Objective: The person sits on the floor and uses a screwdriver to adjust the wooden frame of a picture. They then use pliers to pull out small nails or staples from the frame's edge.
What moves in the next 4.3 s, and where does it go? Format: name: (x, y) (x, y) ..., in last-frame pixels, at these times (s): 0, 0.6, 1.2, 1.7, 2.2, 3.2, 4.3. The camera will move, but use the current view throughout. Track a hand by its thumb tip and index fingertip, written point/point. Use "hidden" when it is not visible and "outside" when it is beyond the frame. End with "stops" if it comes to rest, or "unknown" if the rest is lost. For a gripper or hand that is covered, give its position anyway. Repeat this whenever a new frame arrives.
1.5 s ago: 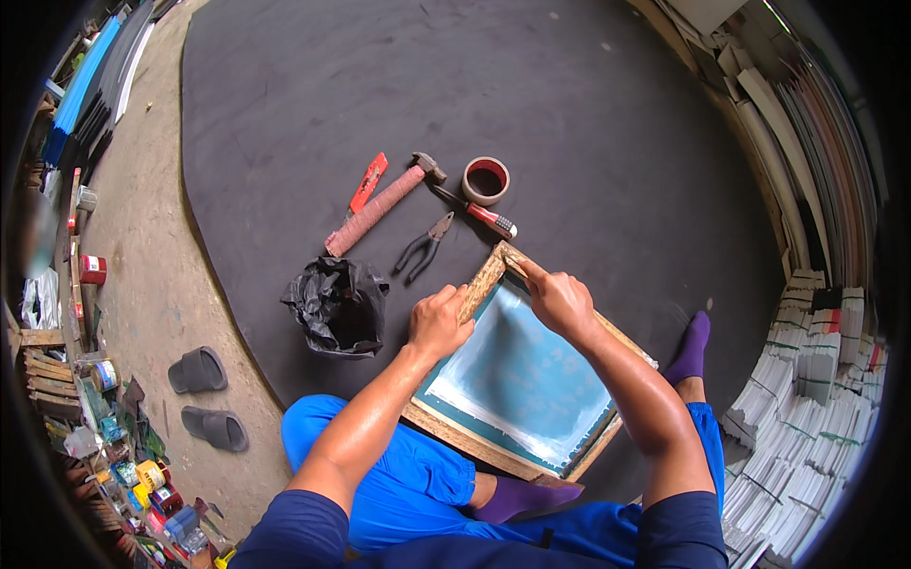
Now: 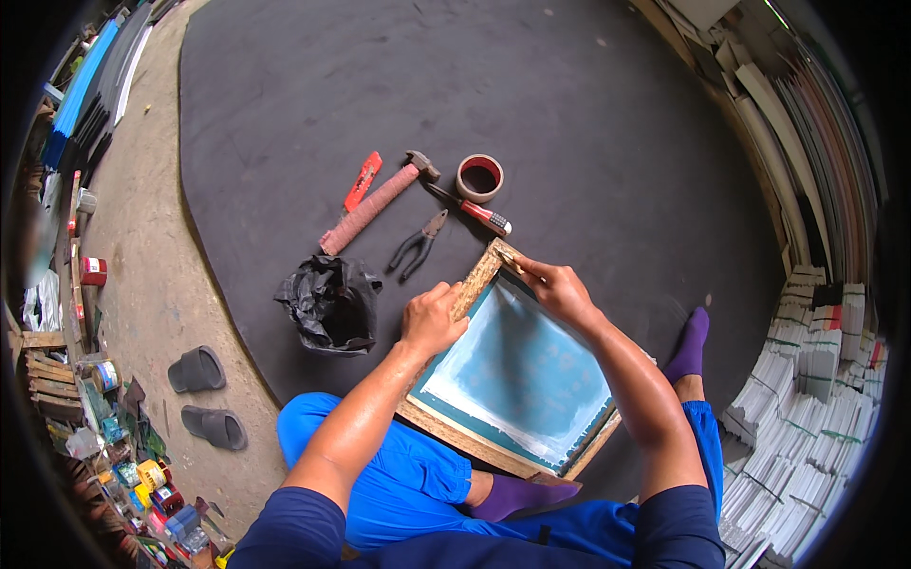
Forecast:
right hand: (523, 272)/(518, 251) (527, 274)/(521, 261) (529, 282)/(524, 266) (529, 283)/(523, 268) (527, 289)/(522, 272) (519, 285)/(514, 266) (519, 280)/(507, 273)

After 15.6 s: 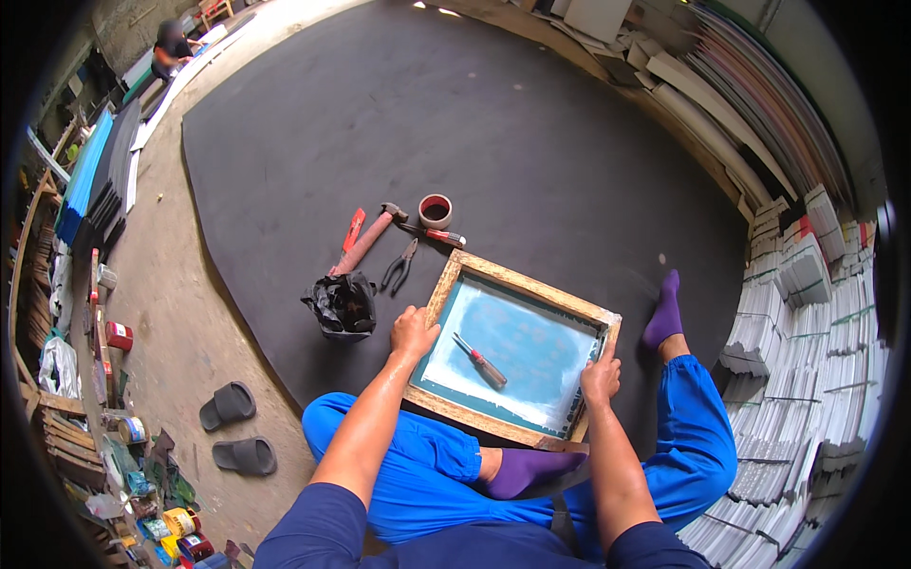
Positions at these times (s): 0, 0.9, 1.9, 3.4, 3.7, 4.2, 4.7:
wooden frame with blue screen: (511, 351) (511, 319) (512, 300) (521, 283) (522, 284) (525, 280) (516, 284)
black-handled pliers: (400, 266) (400, 266) (400, 266) (400, 266) (410, 260) (408, 290) (568, 310)
left hand: (438, 327)/(425, 315) (441, 342)/(422, 352) (436, 348)/(423, 336) (457, 366)/(447, 356) (458, 374)/(451, 359) (458, 370)/(444, 352) (458, 365)/(442, 359)
right hand: (590, 364)/(613, 344) (573, 280)/(579, 262) (582, 293)/(603, 276) (406, 310)/(411, 278) (388, 282)/(397, 262) (407, 307)/(417, 296) (553, 324)/(557, 319)

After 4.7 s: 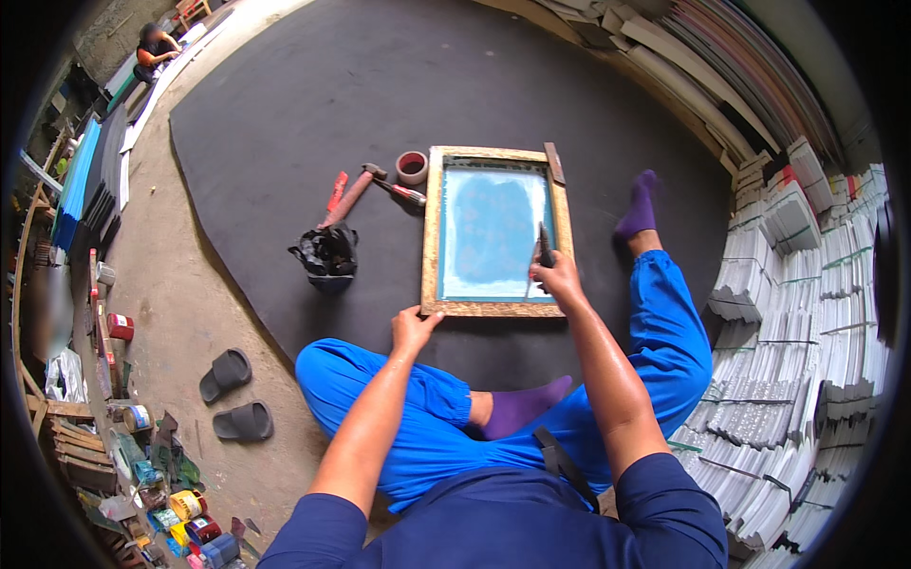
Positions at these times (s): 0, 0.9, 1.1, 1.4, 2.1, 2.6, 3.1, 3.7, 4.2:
wooden frame with blue screen: (495, 232) (471, 219) (476, 219) stops
black-handled pliers: (547, 252) (555, 306) (552, 327) (551, 325) (561, 314) (556, 320) (523, 330) (505, 345) (559, 315)
left hand: (442, 313)/(427, 309) (400, 292)/(379, 282) (406, 292)/(380, 278) (411, 298)/(384, 279) (404, 296)/(385, 280) (398, 303)/(384, 284) (453, 316)/(450, 298) (463, 334)/(461, 332) (420, 320)/(410, 323)
right hand: (532, 267)/(537, 262) (550, 310)/(549, 314) (545, 330)/(546, 335) (544, 328)/(545, 333) (557, 321)/(564, 328) (557, 329)/(560, 329) (528, 342)/(528, 340) (506, 356)/(511, 350) (557, 325)/(564, 319)

